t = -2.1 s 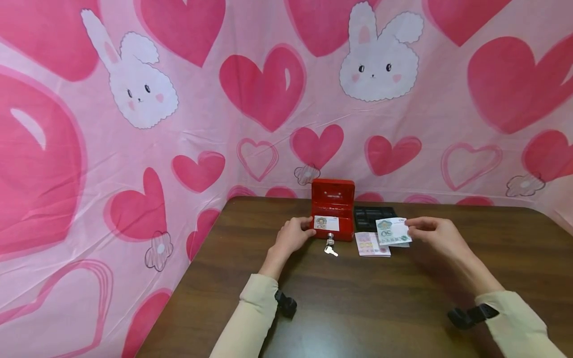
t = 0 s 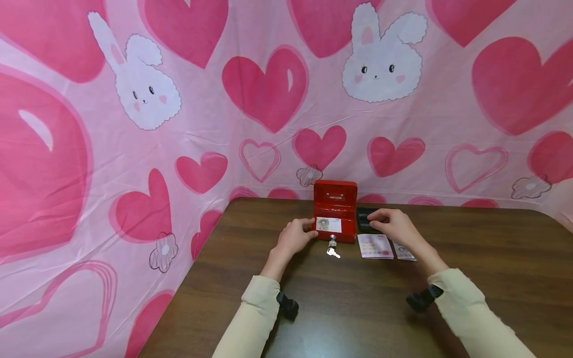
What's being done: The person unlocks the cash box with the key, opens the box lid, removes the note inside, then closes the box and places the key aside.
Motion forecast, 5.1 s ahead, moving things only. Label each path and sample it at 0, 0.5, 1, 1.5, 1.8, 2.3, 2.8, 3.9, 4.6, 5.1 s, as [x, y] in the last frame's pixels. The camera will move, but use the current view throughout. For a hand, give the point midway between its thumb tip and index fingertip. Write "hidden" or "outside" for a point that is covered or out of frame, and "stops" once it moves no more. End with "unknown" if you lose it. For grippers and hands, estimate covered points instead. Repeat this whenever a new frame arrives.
brown banknote stack: [329, 225] [329, 225] [329, 225] [328, 224] [326, 222] [326, 218] [338, 214] [367, 245] [380, 265] [385, 265]
right hand: [371, 222] [354, 221] [343, 224] [340, 226] [335, 224] [336, 216] [349, 213] [378, 240] [393, 260] [398, 262]

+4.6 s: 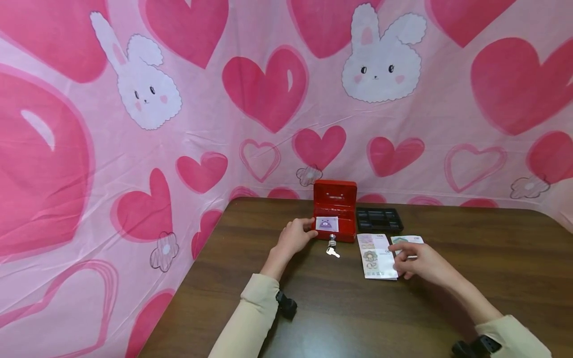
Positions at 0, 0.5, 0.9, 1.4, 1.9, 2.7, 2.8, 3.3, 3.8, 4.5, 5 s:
purple banknote stack: [327, 225] [327, 225] [327, 225] [327, 225] [327, 225] [326, 224] [326, 224] [324, 225] [325, 220] [333, 217] [346, 216]
right hand: [392, 259] [397, 261] [388, 246] [366, 226] [345, 222] [336, 224] [335, 225] [331, 221] [333, 217] [342, 212] [358, 212]

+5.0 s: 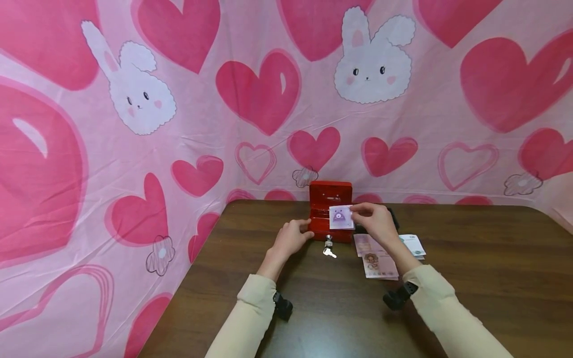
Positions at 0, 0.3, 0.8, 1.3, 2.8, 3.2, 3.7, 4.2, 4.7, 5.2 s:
purple banknote stack: [341, 217] [350, 223] [376, 237] [404, 256] [413, 267] stops
black coin tray: [392, 218] [392, 218] [392, 218] [392, 218] [392, 218] [372, 220] [372, 220] [372, 218] [375, 217] [363, 218]
right hand: [353, 212] [364, 217] [390, 229] [418, 247] [404, 229] [395, 227] [391, 228] [392, 226] [395, 226] [382, 227]

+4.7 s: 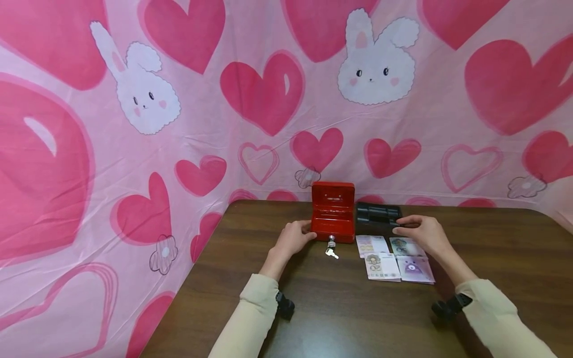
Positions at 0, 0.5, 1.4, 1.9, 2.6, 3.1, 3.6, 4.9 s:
black coin tray: [379, 217] [366, 218] [333, 218] [332, 220] [332, 221] [333, 221] [333, 221] hidden
left hand: [315, 228] [315, 228] [315, 229] [314, 230] [313, 219] [318, 194] [315, 194] [316, 225]
right hand: [397, 227] [385, 228] [350, 226] [348, 228] [352, 222] [356, 194] [354, 200] [355, 225]

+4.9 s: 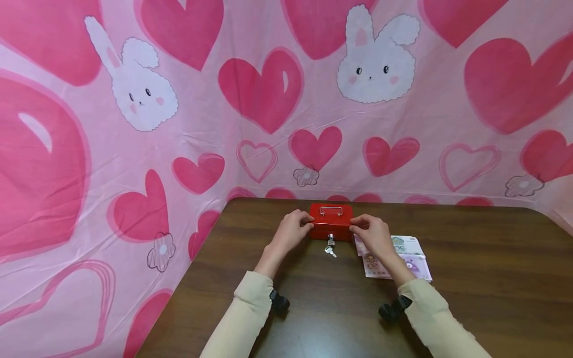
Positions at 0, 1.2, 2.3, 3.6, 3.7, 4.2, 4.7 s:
right hand: [353, 224] [345, 231] [330, 244] stops

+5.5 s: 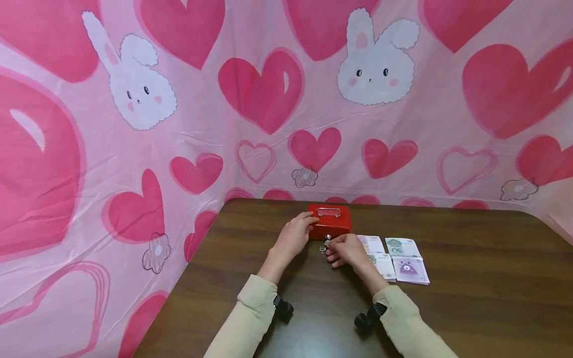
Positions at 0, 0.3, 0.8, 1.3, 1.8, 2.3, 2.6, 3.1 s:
silver keys on a ring: [324, 248] [324, 249] [324, 249] [324, 248] [324, 249] [323, 250] [325, 255] [324, 262]
right hand: [327, 248] [328, 247] [328, 245] [328, 244] [327, 243] [326, 245] [327, 250] [331, 269]

